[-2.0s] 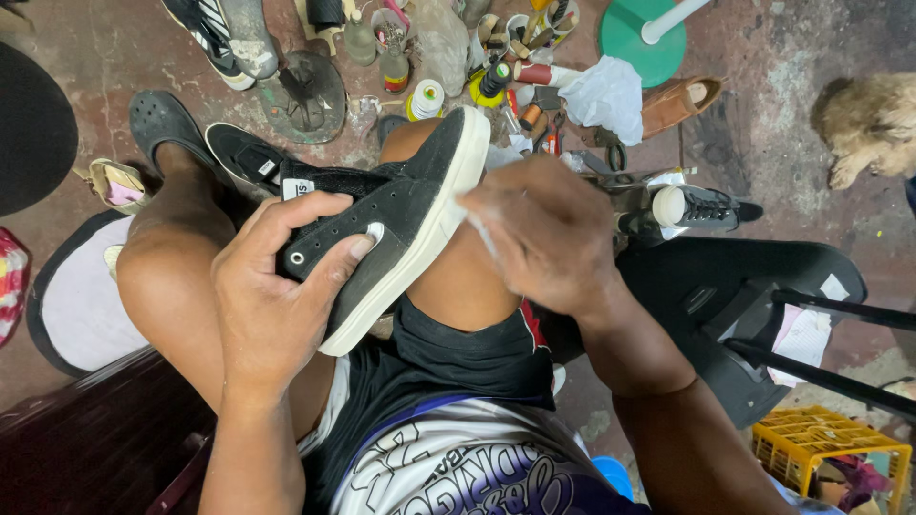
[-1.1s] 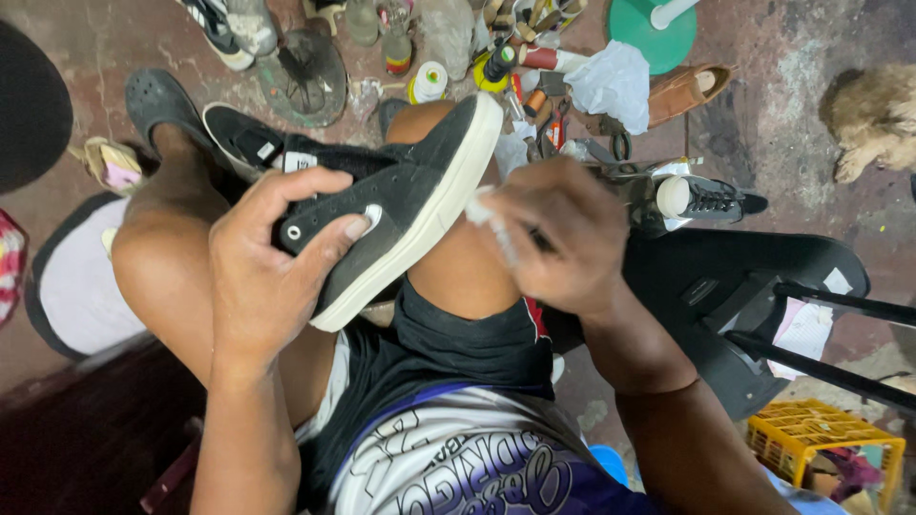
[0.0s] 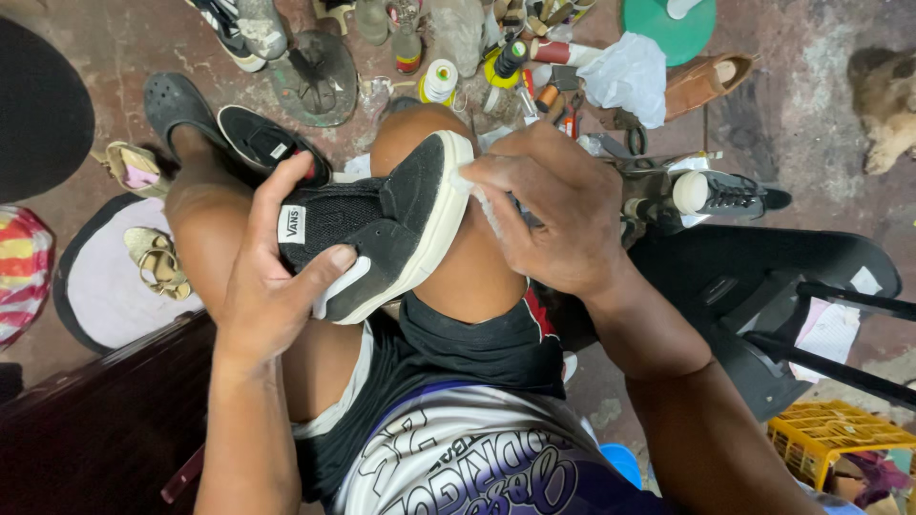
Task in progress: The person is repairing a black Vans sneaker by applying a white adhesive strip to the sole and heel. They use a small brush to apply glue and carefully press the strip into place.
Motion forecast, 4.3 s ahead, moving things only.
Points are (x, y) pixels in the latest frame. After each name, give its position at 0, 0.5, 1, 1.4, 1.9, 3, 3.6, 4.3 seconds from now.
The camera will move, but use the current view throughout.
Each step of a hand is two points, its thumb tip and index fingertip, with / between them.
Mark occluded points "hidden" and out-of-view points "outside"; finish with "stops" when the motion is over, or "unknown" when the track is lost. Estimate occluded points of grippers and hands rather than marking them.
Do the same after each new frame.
black Vans sneaker with white sole: (376, 229) (362, 249) (355, 262) (350, 253) (376, 260) (341, 285) (293, 344) (285, 359)
small white applicator wad: (464, 180) (446, 210) (442, 219) (443, 226) (461, 211) (480, 244) (428, 268) (387, 289)
left hand: (355, 256)/(308, 160) (200, 231)/(275, 216) (285, 280)/(329, 252) (274, 234)/(372, 222) (250, 265)/(367, 229) (406, 376)/(398, 263) (449, 390)/(428, 279) (441, 379)/(416, 304)
right hand: (478, 183)/(473, 169) (466, 215)/(455, 199) (453, 217)/(446, 210) (452, 226)/(453, 219) (472, 210)/(470, 200) (481, 246)/(479, 232) (444, 276)/(429, 264) (403, 281)/(395, 275)

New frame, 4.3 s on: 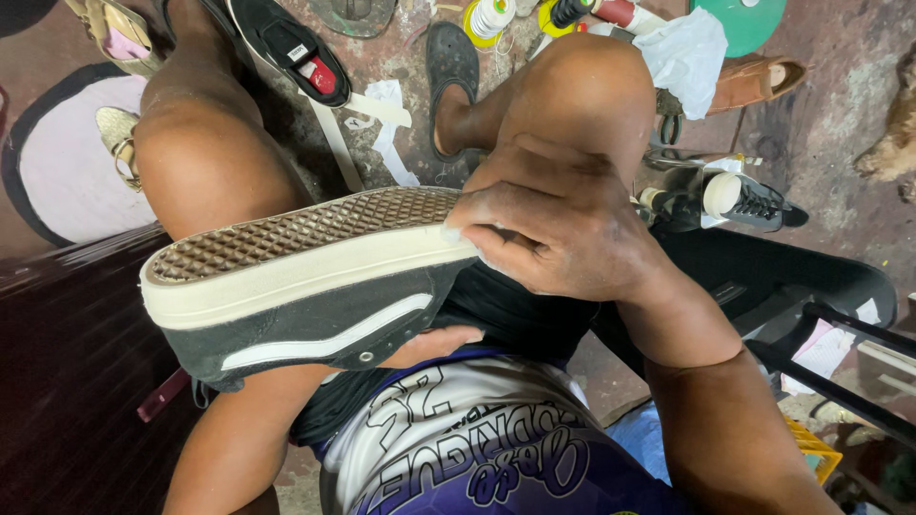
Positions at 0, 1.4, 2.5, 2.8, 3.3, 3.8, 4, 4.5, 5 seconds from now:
black Vans sneaker with white sole: (308, 286) (303, 249) (411, 181) stops
small white applicator wad: (451, 233) (482, 193) (620, 37) (606, 36) (567, 38) (566, 28) (537, 41) (478, 83) (398, 155)
white rubber strip: (336, 145) (336, 145) (336, 145) (336, 145) (336, 145) (346, 133) (357, 132) (344, 24) (296, 40)
left hand: (469, 337)/(454, 254) (459, 300)/(441, 211) (382, 153)/(392, 179) (352, 141)/(324, 149) (361, 148)/(325, 148) (357, 147)/(350, 154) (374, 137)/(368, 141) (377, 64)/(384, 75) (231, 35)/outside
right hand: (467, 228)/(466, 220) (493, 194)/(497, 190) (629, 21)/(632, 40) (611, 21)/(623, 36) (570, 26)/(584, 35) (565, 16)/(575, 25) (543, 35)/(549, 31) (484, 90)/(486, 68) (406, 166)/(396, 153)

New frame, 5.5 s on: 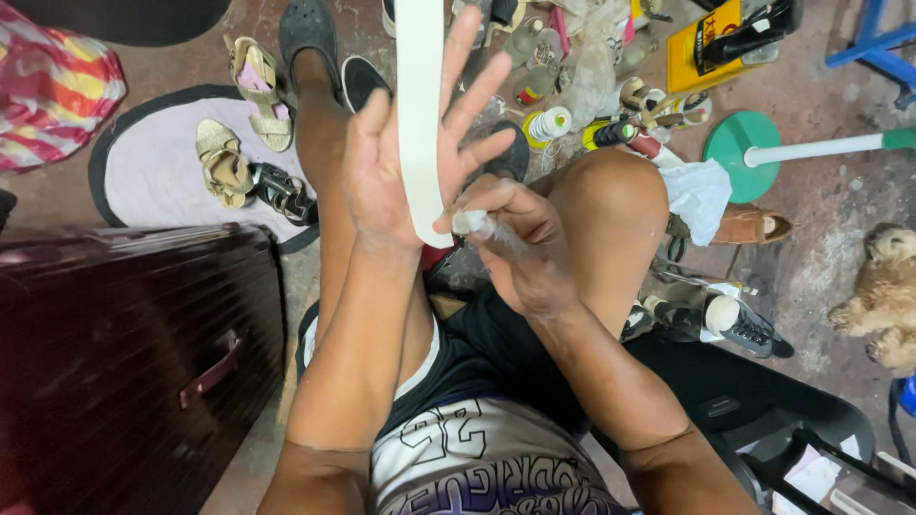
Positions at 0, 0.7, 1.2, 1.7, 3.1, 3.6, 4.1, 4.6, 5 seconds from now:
small white applicator wad: (469, 222) (475, 223) (491, 219) (487, 215) (458, 210) (460, 199) (418, 205) (447, 204) (416, 199)
white rubber strip: (419, 114) (383, 94) (385, 89) (382, 120) (421, 103) (437, 115) (409, 93) stops
left hand: (367, 91)/(438, 24) (293, 105)/(409, 21) (358, 90)/(405, 41) (423, 105)/(423, 102) (429, 117)/(450, 71) (411, 108)/(442, 69) (345, 101)/(405, 45) (379, 102)/(401, 41) (380, 98)/(410, 35)
right hand: (475, 226)/(469, 219) (478, 224)/(477, 214) (493, 222)/(492, 210) (483, 217)/(484, 212) (464, 212)/(463, 201) (462, 201)/(457, 190) (426, 211)/(418, 202) (452, 208)/(452, 197) (424, 201)/(415, 187)

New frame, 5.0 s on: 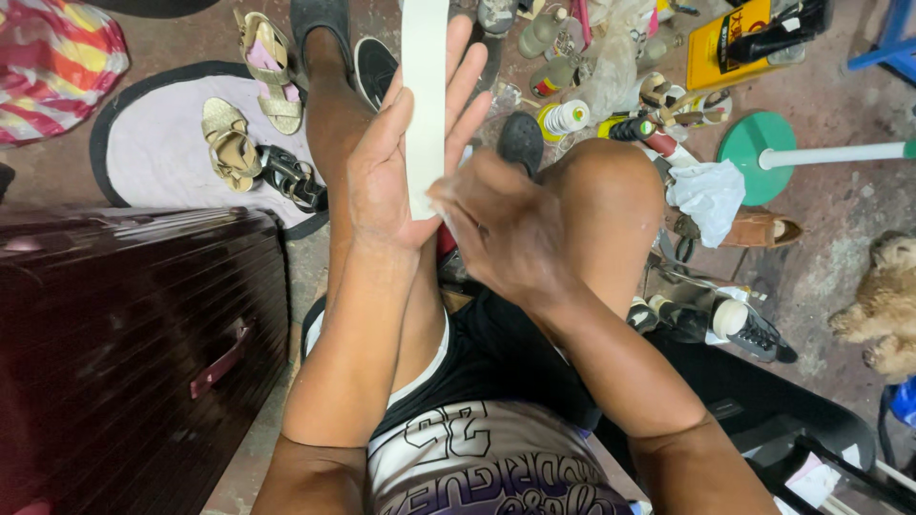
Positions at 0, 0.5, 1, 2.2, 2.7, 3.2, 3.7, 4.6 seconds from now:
small white applicator wad: (434, 200) (425, 241) (433, 223) (467, 129) (476, 224) (450, 233) (435, 237) (435, 209)
white rubber strip: (425, 93) (434, 103) (413, 99) (448, 95) (415, 96) (405, 133) (395, 145) (433, 150)
left hand: (402, 94)/(435, 28) (402, 89)/(449, 36) (384, 86)/(420, 21) (297, 112)/(471, 41) (286, 116)/(425, 24) (311, 93)/(412, 29) (344, 89)/(382, 13) (394, 91)/(439, 18)
right hand: (442, 202)/(433, 188) (443, 233)/(436, 223) (455, 226)/(452, 215) (467, 128)/(483, 128) (481, 227)/(480, 218) (452, 236)/(447, 232) (443, 243)/(443, 230) (442, 208)/(451, 205)

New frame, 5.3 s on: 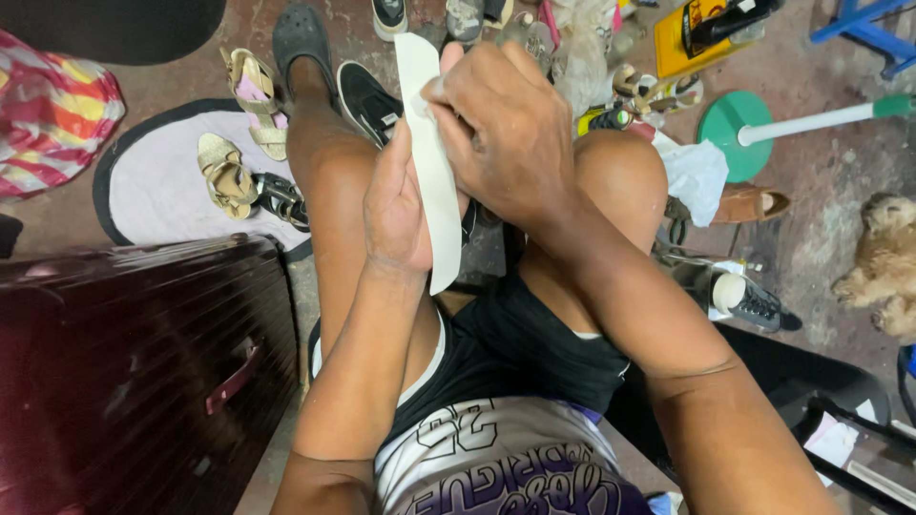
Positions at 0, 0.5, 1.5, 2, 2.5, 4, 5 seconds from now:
small white applicator wad: (428, 94) (436, 108) (457, 115) (440, 117) (441, 97) (621, 63) (649, 80)
white rubber strip: (432, 164) (438, 172) (452, 181) (450, 190) (445, 184) (418, 224) (392, 196)
left hand: (401, 120)/(452, 74) (403, 119)/(455, 72) (424, 138)/(455, 88) (424, 141)/(445, 89) (421, 145)/(444, 109) (428, 198)/(436, 201) (441, 170)/(440, 165)
right hand: (435, 109)/(438, 99) (442, 122)/(443, 112) (455, 117)/(460, 108) (452, 129)/(448, 114) (450, 109)/(452, 94) (629, 72)/(636, 63) (648, 79)/(661, 76)

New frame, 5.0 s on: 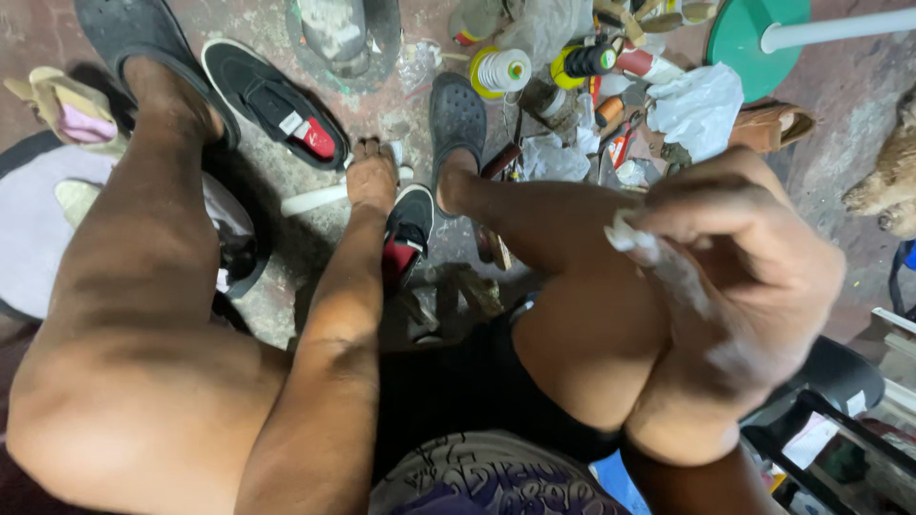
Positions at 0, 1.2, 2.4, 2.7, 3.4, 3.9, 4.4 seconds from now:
small white applicator wad: (625, 232) (438, 356) (299, 452) (292, 458) (292, 397) (274, 429) (290, 412)
white rubber strip: (394, 157) (379, 317) (227, 383) (254, 401) (305, 404) (301, 386) (307, 403)
left hand: (387, 155)/(385, 146) (291, 239)/(310, 239) (69, 364)/(72, 219) (110, 384)/(125, 236) (229, 368)/(261, 233) (206, 349)/(250, 219) (215, 366)/(288, 238)
right hand: (623, 234)/(646, 221) (445, 361)/(438, 353) (315, 445)/(302, 455) (313, 447)/(299, 465) (314, 390)/(308, 407) (298, 425)/(291, 445) (292, 400)/(291, 418)

